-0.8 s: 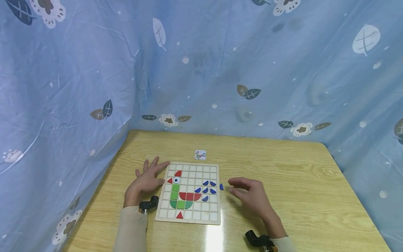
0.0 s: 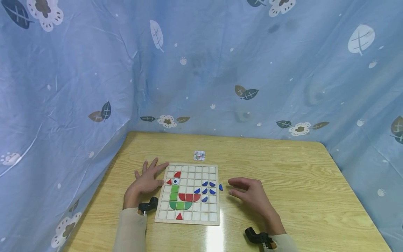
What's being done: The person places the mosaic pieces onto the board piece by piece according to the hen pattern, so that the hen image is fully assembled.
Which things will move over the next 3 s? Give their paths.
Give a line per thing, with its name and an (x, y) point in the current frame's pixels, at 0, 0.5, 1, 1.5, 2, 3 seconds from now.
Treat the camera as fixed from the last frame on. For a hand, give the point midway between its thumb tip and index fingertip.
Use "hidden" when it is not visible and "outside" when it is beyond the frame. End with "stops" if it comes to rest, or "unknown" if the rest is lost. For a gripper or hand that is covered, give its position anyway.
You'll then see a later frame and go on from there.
blue half-round mosaic piece: (221, 188) (220, 187) (220, 187) (218, 195) (213, 198) (212, 200)
right hand: (230, 188) (219, 188) (219, 188) (217, 196) (210, 201) (214, 198)

